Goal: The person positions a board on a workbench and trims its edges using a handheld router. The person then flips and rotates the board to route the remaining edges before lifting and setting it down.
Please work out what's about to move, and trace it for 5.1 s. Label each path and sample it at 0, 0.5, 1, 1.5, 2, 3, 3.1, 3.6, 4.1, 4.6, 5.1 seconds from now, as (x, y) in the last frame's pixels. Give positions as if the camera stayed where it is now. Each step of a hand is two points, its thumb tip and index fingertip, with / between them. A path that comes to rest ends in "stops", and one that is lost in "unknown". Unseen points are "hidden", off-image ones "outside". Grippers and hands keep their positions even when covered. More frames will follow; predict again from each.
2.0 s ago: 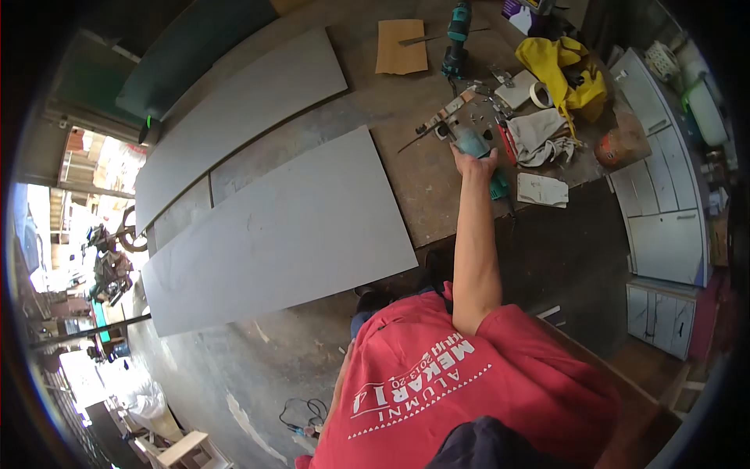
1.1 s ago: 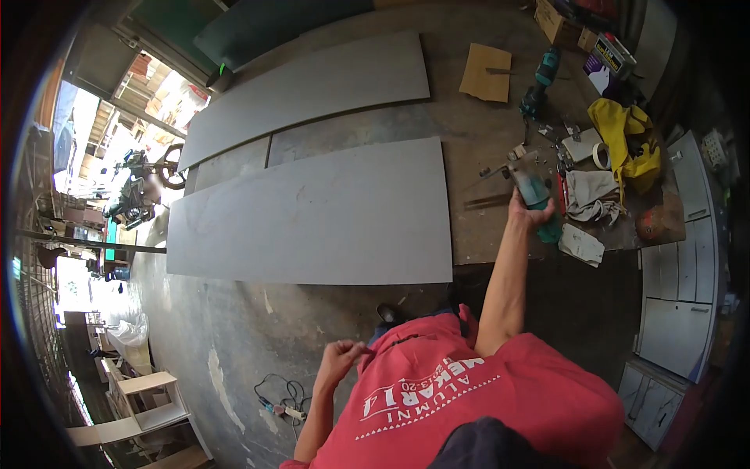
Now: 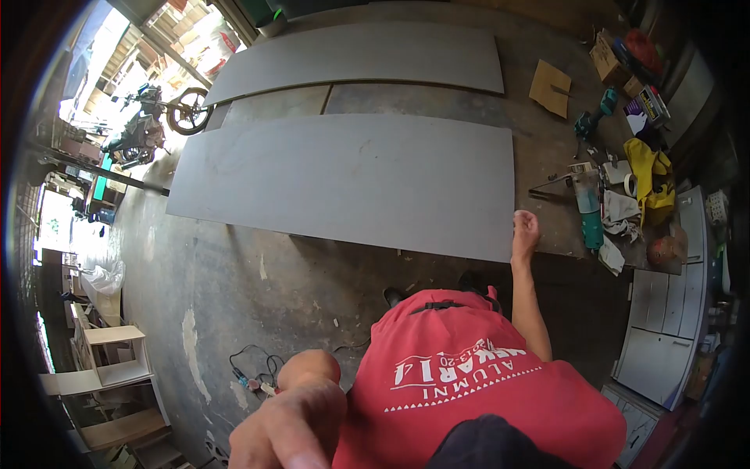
long grey and white laminated board: (348, 179) (348, 179) (348, 179) (348, 179) (348, 179) (348, 179) (348, 179) (357, 180) (352, 219) (318, 240) (314, 253)
right hand: (521, 212)/(520, 210) (485, 153)/(492, 137) (497, 132)/(504, 128) (500, 130)/(514, 125) (462, 199)/(468, 193) (504, 249)/(514, 244) (503, 248)/(512, 243) (509, 238)/(511, 243) (477, 304)/(470, 302) (495, 277)/(487, 275) (489, 314)/(484, 313)

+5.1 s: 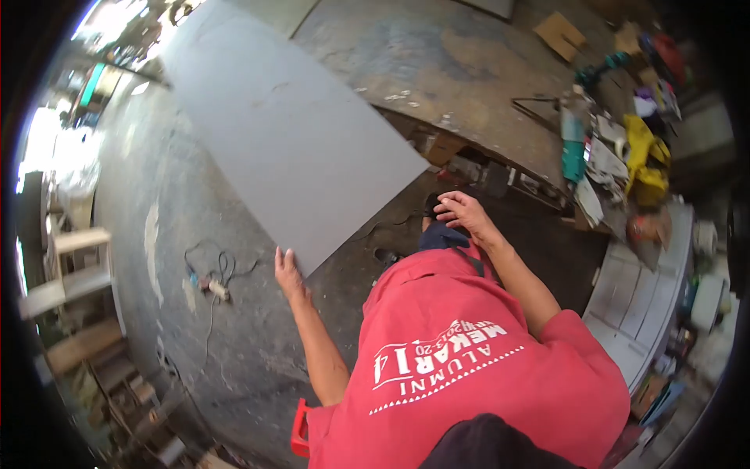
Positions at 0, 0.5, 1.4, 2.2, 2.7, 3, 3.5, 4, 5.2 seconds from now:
teal handheld router: (573, 140) (572, 131) (560, 146) (468, 157) (493, 146) (493, 166) (419, 148) (393, 162) (391, 177)
long grey and white laminated board: (279, 127) (271, 113) (259, 131) (267, 150) (267, 150) (267, 150) (267, 150) (328, 212) (339, 169)
left hand: (288, 251)/(280, 245) (294, 267)/(299, 259) (294, 249)/(302, 237) (455, 123)/(456, 110) (516, 98)/(516, 94) (518, 126)/(526, 111) (338, 254)/(344, 248) (346, 225)/(352, 221) (350, 217)/(360, 212)
right hand: (445, 198)/(440, 200) (591, 143)/(572, 131) (580, 131)/(565, 127) (444, 186)/(443, 160) (478, 184)/(464, 142) (467, 195)/(459, 163) (393, 166)/(397, 142) (373, 177)/(374, 158) (374, 186)/(372, 160)

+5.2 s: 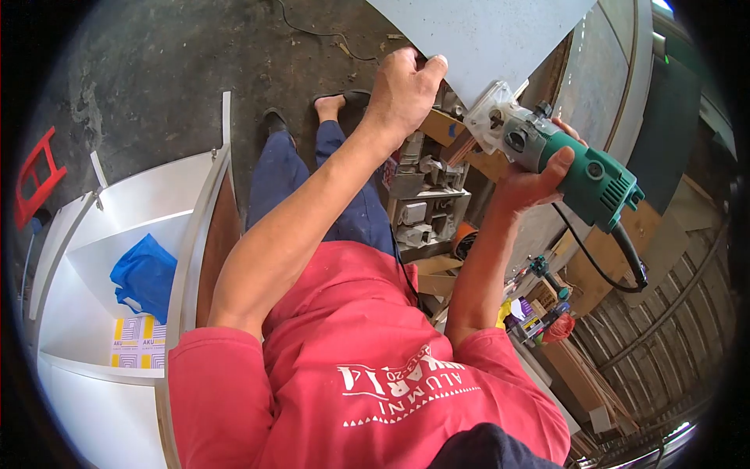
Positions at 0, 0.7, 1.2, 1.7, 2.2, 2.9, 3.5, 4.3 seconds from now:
teal handheld router: (565, 166) (559, 171) (571, 162) (548, 234) (553, 298) (516, 297) (543, 249) (544, 243)
long grey and white laminated board: (486, 33) (490, 31) (486, 30) (472, 35) outside stops
left hand: (444, 59)/(441, 71) (447, 57)/(440, 70) (438, 63)/(431, 87) (437, 65)/(442, 71) (569, 341)/(606, 317) (537, 307)/(554, 269) (448, 211)/(444, 174) unknown
right hand: (567, 148)/(577, 134) (558, 152)/(564, 136) (576, 145)/(576, 128) (550, 226)/(566, 199) (524, 305)/(546, 276) (507, 327)/(518, 299) (546, 255)/(553, 251) (558, 176)/(559, 167)

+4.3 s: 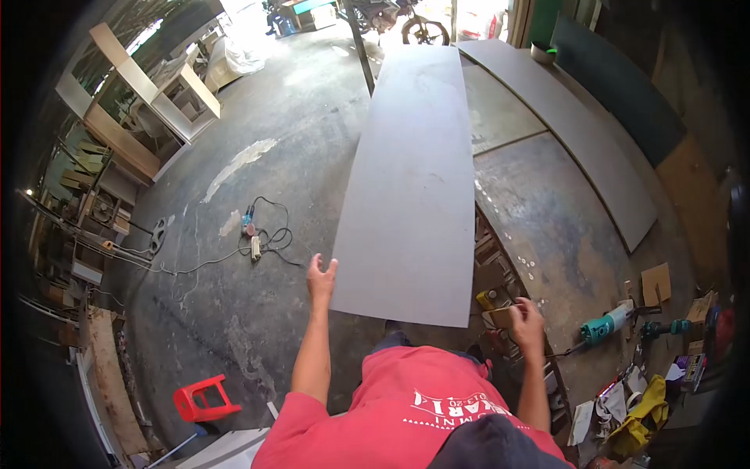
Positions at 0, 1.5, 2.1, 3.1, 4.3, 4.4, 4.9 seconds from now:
long grey and white laminated board: (412, 174) (413, 176) (459, 159) (488, 121) (452, 123) (448, 133) (492, 121)
left hand: (328, 261)/(315, 253) (357, 276)/(352, 272) (431, 266)/(437, 268) (473, 140)/(452, 124) (366, 37)/(371, 40) (356, 39)/(359, 41) (387, 39)/(388, 41)
right hand: (513, 309)/(518, 300) (480, 306)/(489, 306) (560, 235)/(580, 227) (615, 172)/(625, 161) (570, 209)/(562, 213) (555, 196)/(556, 218) (556, 202)/(563, 206)

